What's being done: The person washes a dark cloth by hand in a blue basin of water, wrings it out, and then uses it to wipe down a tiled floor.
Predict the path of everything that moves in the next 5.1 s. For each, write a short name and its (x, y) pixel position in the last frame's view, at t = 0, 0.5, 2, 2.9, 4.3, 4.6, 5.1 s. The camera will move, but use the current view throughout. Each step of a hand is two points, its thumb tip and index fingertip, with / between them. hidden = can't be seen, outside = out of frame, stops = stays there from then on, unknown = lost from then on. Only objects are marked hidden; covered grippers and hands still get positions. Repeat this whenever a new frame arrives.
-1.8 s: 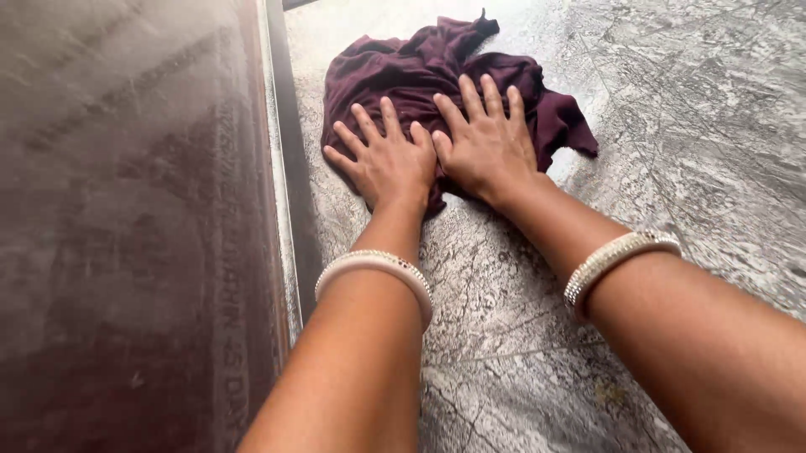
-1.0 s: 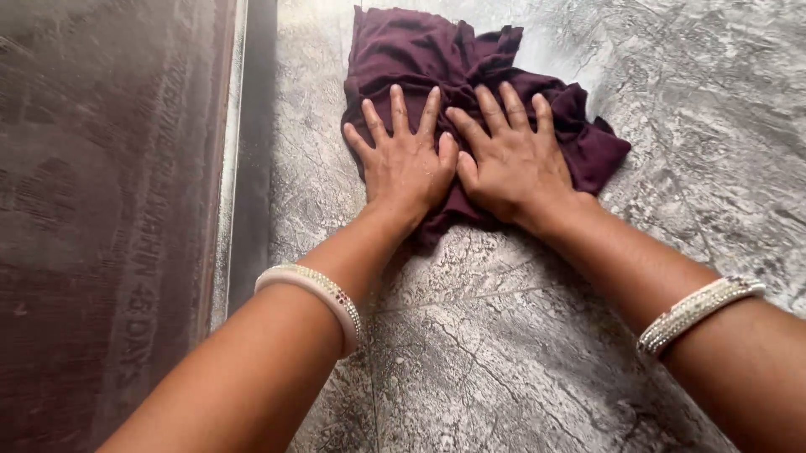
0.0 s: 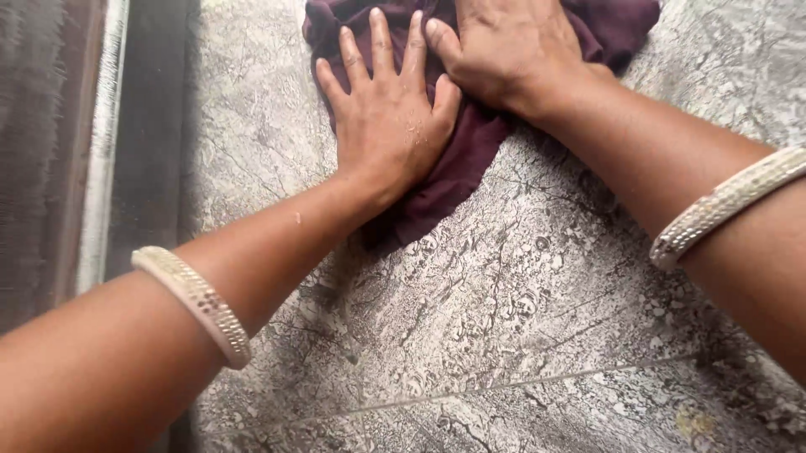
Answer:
dark maroon cloth: (466, 94) (458, 104) (447, 119) (369, 15) (277, 88) (274, 111) (289, 26)
left hand: (453, 83)/(416, 11) (428, 157)/(406, 87) (436, 188)/(408, 112) (339, 11)/outside (231, 157)/(172, 112) (223, 177)/(176, 133) (203, 54)/(160, 33)

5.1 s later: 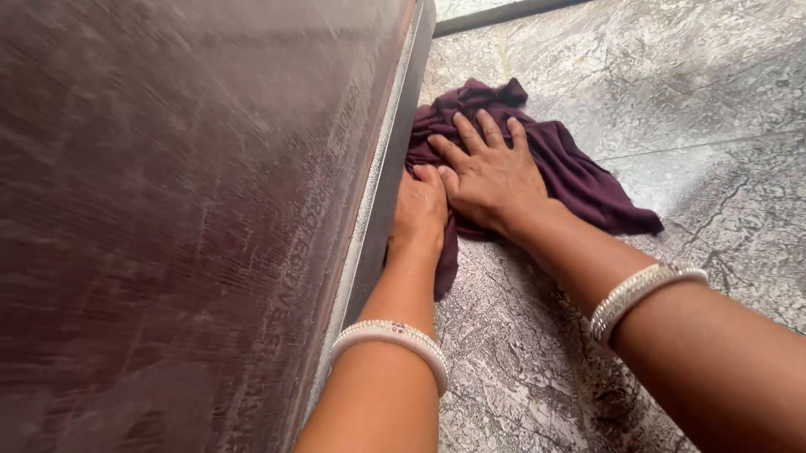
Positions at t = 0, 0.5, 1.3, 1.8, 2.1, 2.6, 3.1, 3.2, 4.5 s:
dark maroon cloth: (497, 157) (489, 146) (485, 202) (484, 156) (491, 174) (536, 245) (537, 229) (532, 215) (525, 160)
left hand: (419, 167)/(386, 146) (424, 167)/(385, 144) (440, 212)/(404, 171) (429, 147)/(400, 125) (440, 172)/(411, 146) (515, 282)/(486, 231) (531, 248)/(500, 190) (527, 217)/(495, 162) (510, 146)/(477, 97)
right hand: (444, 172)/(438, 135) (440, 168)/(435, 129) (457, 223)/(472, 159) (441, 153)/(440, 101) (457, 184)/(448, 140) (539, 321)/(528, 258) (548, 281)/(538, 216) (544, 245)/(532, 186) (524, 173)/(509, 126)

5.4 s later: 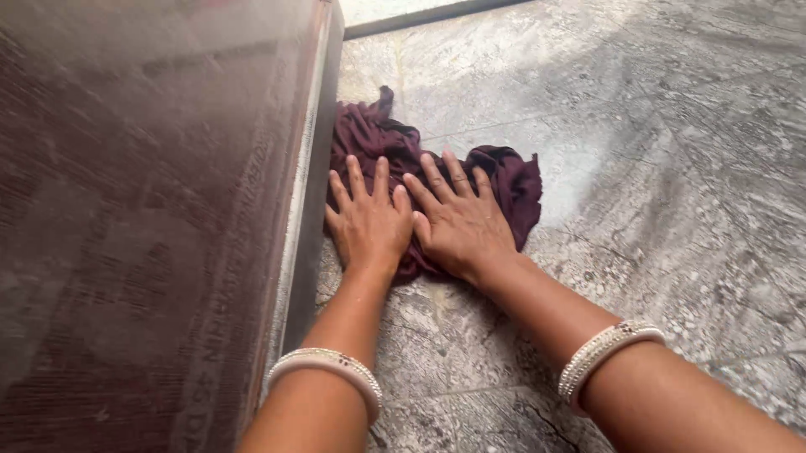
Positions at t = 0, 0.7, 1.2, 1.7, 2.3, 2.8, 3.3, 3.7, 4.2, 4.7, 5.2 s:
dark maroon cloth: (416, 182) (409, 186) (443, 303) (461, 400) (434, 213) (434, 218) (472, 395) outside (524, 299) (492, 203) (549, 294)
left hand: (397, 187)/(376, 152) (392, 206)/(373, 172) (445, 349)/(415, 300) outside/(452, 393) (401, 195)/(380, 160) (421, 234)/(405, 192) outside/(446, 390) outside (532, 311)/(506, 257) unknown
right hand: (414, 215)/(408, 170) (411, 237)/(402, 191) (477, 407)/(457, 331) outside/(485, 425) (419, 200)/(413, 163) (433, 239)/(430, 196) outside/(481, 388) outside (551, 320)/(546, 261) (512, 204)/(510, 187) (578, 360)/(575, 291)

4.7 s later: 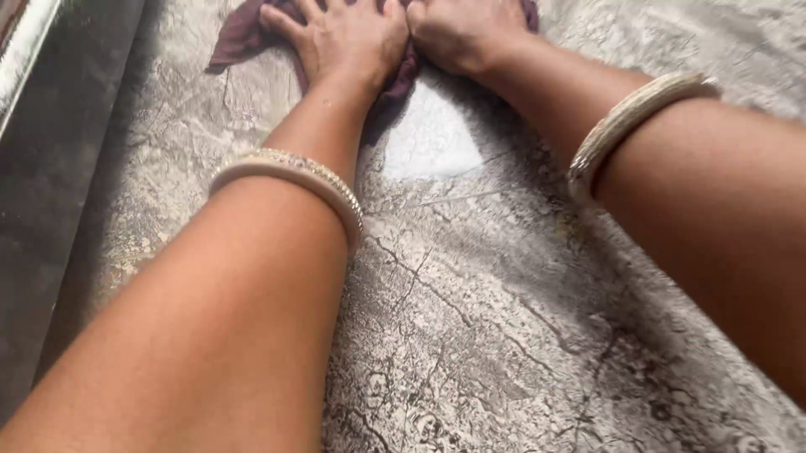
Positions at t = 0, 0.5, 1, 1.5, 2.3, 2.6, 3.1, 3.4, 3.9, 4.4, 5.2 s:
dark maroon cloth: (390, 31) (432, 99) (464, 303) (482, 261) (523, 137) (603, 227) (626, 296) (607, 203) (575, 255) outside outside
right hand: (410, 24)/(414, 15) (465, 180)/(469, 104) (513, 443)/(489, 331) (471, 203)/(461, 139) (540, 99)/(545, 43) (629, 243)/(657, 158) (635, 256)/(674, 174) (618, 135)/(646, 65) (503, 296)/(521, 202) outside outside/(123, 411)

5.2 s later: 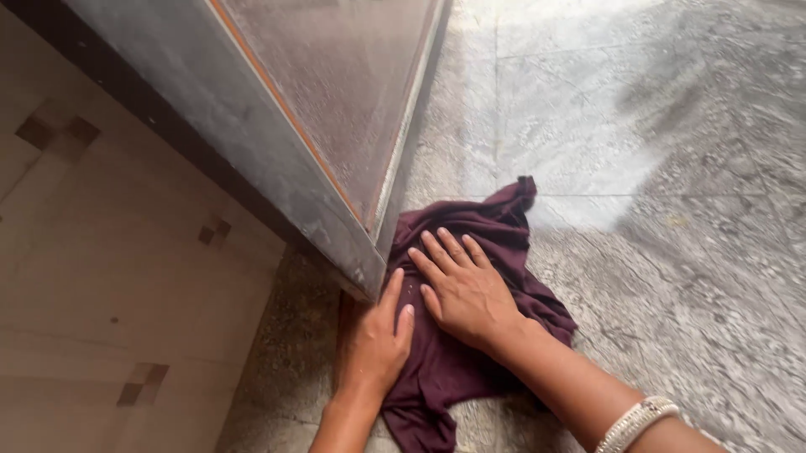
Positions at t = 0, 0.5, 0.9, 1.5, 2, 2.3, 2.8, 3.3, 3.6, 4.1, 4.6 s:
dark maroon cloth: (460, 308) (470, 300) (454, 307) (467, 319) (468, 324) (446, 317) (448, 293) (430, 244) (436, 272) (434, 262) (399, 199)
brown door with metal frame: (296, 88) (296, 88) (296, 88) (351, 70) (433, 39) (538, 35) (643, 4) stops
left hand: (411, 311)/(399, 270) (412, 311)/(391, 289) (413, 313)/(377, 309) (400, 329)/(377, 290) (427, 348)/(456, 302) (435, 315)/(422, 276) (436, 289)/(421, 256) (421, 242)/(407, 212) (422, 286)/(408, 247) (419, 276)/(406, 243) (390, 192)/(383, 164)
right hand: (427, 293)/(417, 252) (442, 317)/(434, 277) (441, 314)/(435, 271) (437, 320)/(439, 272) (440, 328)/(439, 277) (438, 325)/(441, 274) (440, 295)/(441, 250) (425, 234)/(431, 197) (427, 284)/(432, 240) (415, 274)/(414, 234) (394, 181)/(396, 151)

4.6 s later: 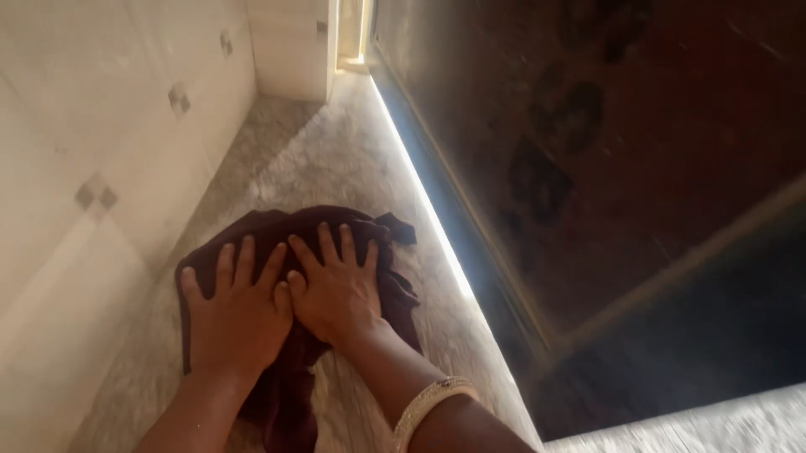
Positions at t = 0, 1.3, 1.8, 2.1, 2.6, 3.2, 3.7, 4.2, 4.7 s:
dark maroon cloth: (292, 296) (314, 274) (315, 284) (303, 278) (294, 162) (311, 193) (341, 263) (320, 200) (317, 181)
brown door with metal frame: (617, 170) (575, 142) (592, 113) (592, 146) stops
left hand: (279, 286)/(273, 247) (313, 332)/(297, 287) (320, 362)/(302, 309) (302, 301)/(288, 255) (283, 167)/(279, 139) (297, 231)/(296, 192) (342, 329)/(332, 277) (321, 207)/(309, 167) (315, 181)/(301, 149)
right hand: (289, 274)/(294, 234) (440, 238)/(449, 223) (463, 252)/(469, 250) (307, 280)/(314, 242) (287, 155)/(297, 130) (309, 215)/(318, 180) (352, 317)/(361, 263) (332, 190)/(340, 161) (326, 170)/(335, 146)

